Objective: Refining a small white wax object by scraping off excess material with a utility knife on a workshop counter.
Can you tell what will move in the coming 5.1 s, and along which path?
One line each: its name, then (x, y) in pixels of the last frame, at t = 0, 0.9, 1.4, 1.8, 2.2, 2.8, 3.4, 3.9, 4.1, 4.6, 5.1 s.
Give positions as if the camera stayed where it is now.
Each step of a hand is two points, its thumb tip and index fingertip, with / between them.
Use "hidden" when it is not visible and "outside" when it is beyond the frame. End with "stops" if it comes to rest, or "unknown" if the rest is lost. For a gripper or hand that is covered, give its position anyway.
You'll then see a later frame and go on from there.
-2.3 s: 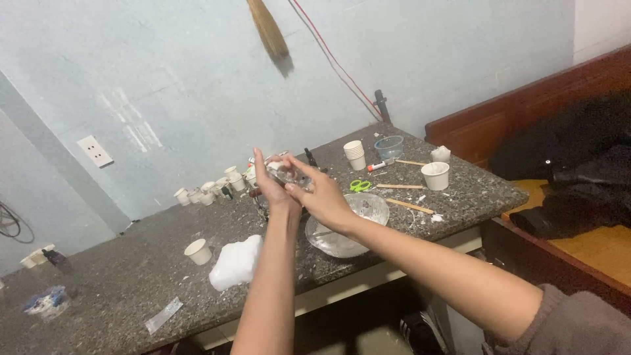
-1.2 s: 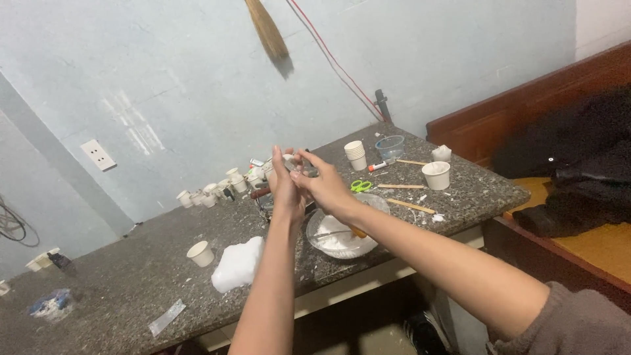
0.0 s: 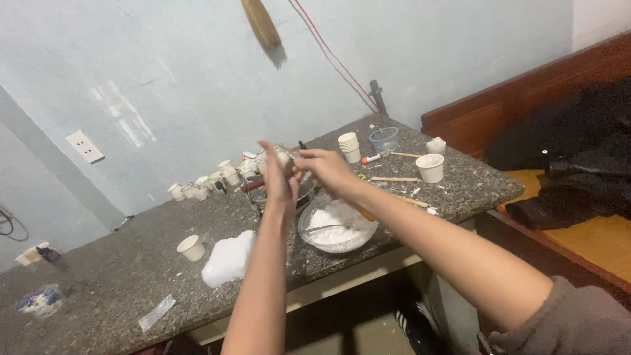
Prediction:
small round white wax candle: (283, 159) (297, 189) (310, 186) (318, 184) (322, 174) (322, 172) (324, 168) (321, 171) (318, 171) (309, 166) (289, 158)
knife with yellow-orange handle: (347, 197) (366, 190) (357, 191) (361, 190) (363, 189) (363, 190) (363, 187) (361, 189) (357, 190) (356, 187) (348, 184)
left hand: (265, 141)/(277, 152) (303, 184)/(298, 173) (318, 193)/(309, 170) (307, 185)/(308, 185) (311, 207)/(312, 193) (327, 169)/(322, 168) (308, 180)/(313, 192) (321, 181)/(314, 167) (326, 170)/(322, 167) (302, 156)/(315, 170) (276, 152)/(299, 157)
right hand: (292, 164)/(294, 156) (333, 196)/(341, 203) (313, 179)/(320, 188) (316, 177)/(327, 184) (323, 166)/(333, 177) (326, 166)/(333, 178) (325, 163)/(334, 174) (320, 164)/(329, 176) (315, 163)/(323, 175) (311, 157)/(319, 174) (325, 134)/(317, 168)

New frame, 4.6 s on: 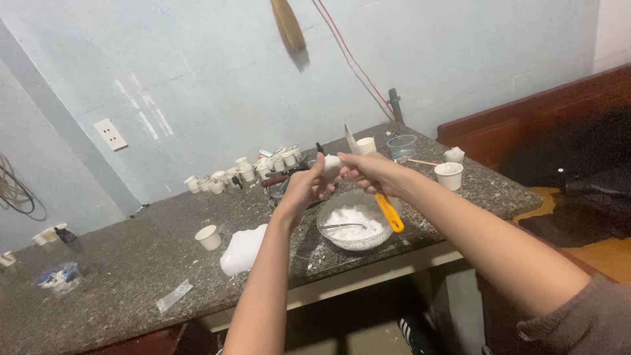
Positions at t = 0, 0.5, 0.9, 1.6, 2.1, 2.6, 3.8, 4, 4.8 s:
small round white wax candle: (331, 165) (311, 156) (308, 155) (314, 142) (323, 139) (324, 152) (304, 146) stops
knife with yellow-orange handle: (376, 187) (368, 185) (361, 179) (358, 183) (363, 171) (362, 169) (331, 172) (329, 170) (327, 167)
left hand: (327, 154)/(336, 170) (300, 149)/(321, 156) (297, 150)/(318, 153) (313, 141)/(316, 139) (329, 145)/(315, 138) (319, 142)/(333, 145) (292, 152)/(303, 137) (293, 149)/(306, 137) (294, 145)/(310, 133)
right hand: (335, 156)/(341, 173) (350, 135)/(339, 167) (325, 143)/(329, 148) (323, 142)/(326, 150) (327, 141)/(332, 144) (320, 150)/(330, 148) (310, 162)/(313, 139) stops

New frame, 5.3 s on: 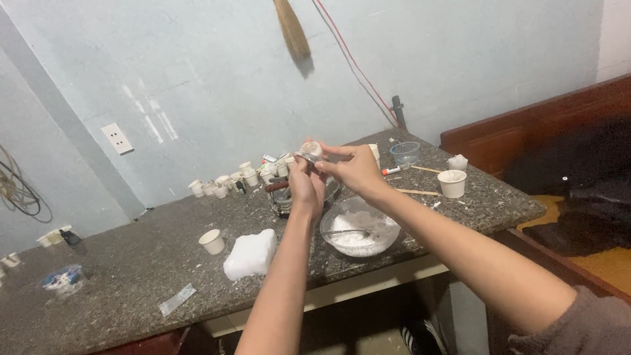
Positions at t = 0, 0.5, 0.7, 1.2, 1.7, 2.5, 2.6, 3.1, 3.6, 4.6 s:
small round white wax candle: (311, 151) (309, 153) (312, 150) (312, 152) (311, 152) (316, 150) (316, 152) (309, 166) (321, 171) (319, 186)
knife with yellow-orange handle: (332, 173) (332, 175) (333, 173) (334, 175) (333, 172) (337, 166) (338, 165) (361, 171) (404, 183) (407, 188)
left hand: (296, 150)/(313, 143) (294, 151)/(309, 143) (296, 149)/(314, 138) (296, 151)/(313, 143) (295, 152)/(310, 143) (302, 146)/(318, 138) (303, 147)/(318, 140) (292, 156)/(312, 153) (335, 174)/(320, 160) (331, 204)/(319, 171)
right hand: (319, 166)/(320, 148) (320, 167)/(319, 149) (320, 164)/(321, 147) (319, 166)/(320, 149) (322, 166)/(322, 151) (318, 159)/(316, 144) (321, 162)/(318, 145) (343, 173)/(343, 158) (354, 188)/(360, 179) (373, 191)/(367, 173)

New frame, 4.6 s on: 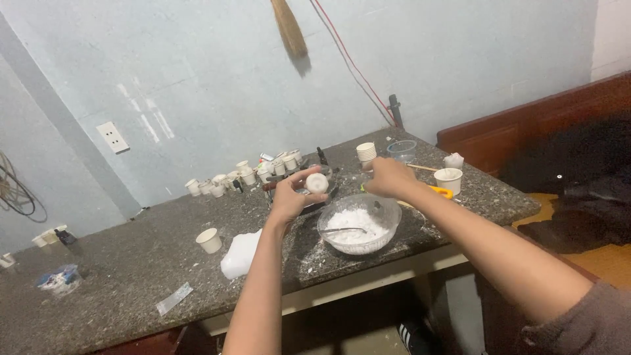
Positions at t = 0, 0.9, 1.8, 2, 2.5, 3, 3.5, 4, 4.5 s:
small round white wax candle: (317, 183) (312, 185) (330, 182) (331, 179) (334, 174) (328, 165) (330, 167) (335, 167) (329, 168)
knife with yellow-orange handle: (404, 184) (364, 171) (363, 173) (366, 171) (378, 175) (377, 181) (369, 178) stops
left hand: (329, 201)/(316, 169) (327, 192)/(311, 170) (341, 196)/(330, 172) (345, 193)/(330, 169) (350, 179)/(338, 167) (321, 156)/(337, 169) (323, 161)/(333, 174) (335, 165)/(333, 165) (323, 156)/(335, 165)
right hand: (371, 188)/(364, 171) (336, 168)/(341, 165) (337, 180)/(344, 179) (335, 177)/(346, 177) (337, 171)/(346, 174) (331, 164)/(340, 166) (330, 169)/(342, 181) (337, 165)/(354, 178) (336, 169)/(340, 171)

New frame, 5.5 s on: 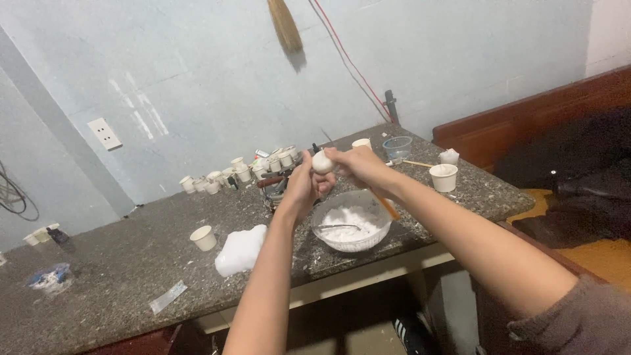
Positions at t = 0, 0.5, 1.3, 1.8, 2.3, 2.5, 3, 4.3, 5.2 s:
small round white wax candle: (322, 162) (331, 160) (335, 158) (335, 167) (293, 169) (295, 167) (325, 162) (471, 188) (476, 186)
knife with yellow-orange handle: (362, 177) (366, 175) (371, 181) (370, 186) (341, 198) (345, 206) stops
left hand: (307, 148)/(336, 156) (327, 151)/(337, 158) (323, 150)/(334, 160) (334, 161)/(335, 166) (286, 162)/(297, 174) (288, 159)/(298, 171) (326, 154)/(327, 165) (283, 177)/(287, 176) (245, 196)/(248, 196)
right hand: (325, 154)/(333, 172) (335, 153)/(339, 163) (340, 151)/(341, 168) (335, 158)/(340, 178) (331, 206)/(338, 203) (328, 222)/(338, 213) (326, 178)/(316, 150) (478, 207)/(468, 182) (453, 149)/(454, 138)

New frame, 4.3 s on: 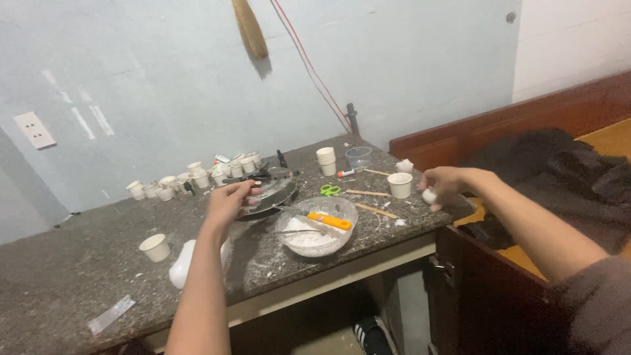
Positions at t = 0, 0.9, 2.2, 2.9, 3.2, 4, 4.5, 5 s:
knife with yellow-orange handle: (311, 215) (311, 215) (311, 215) (311, 215) (311, 215) (310, 221) (318, 185) (316, 190)
small angular white wax piece: (404, 166) (404, 166) (304, 177) (301, 186) (289, 189) (279, 188) (279, 185) (284, 184)
left hand: (250, 182)/(254, 182) (209, 201)/(211, 201) (293, 159)/(308, 162) (292, 189)/(304, 186) (279, 191)/(290, 184) (264, 187)/(285, 178) (266, 189)/(281, 175) (276, 190)/(283, 177)
right hand: (433, 213)/(425, 191) (412, 160)/(412, 150) (315, 190)/(291, 154) (307, 203)/(292, 171) (312, 211)/(308, 202) (313, 233)/(318, 223) (316, 191)/(312, 197) (313, 176)/(308, 198)

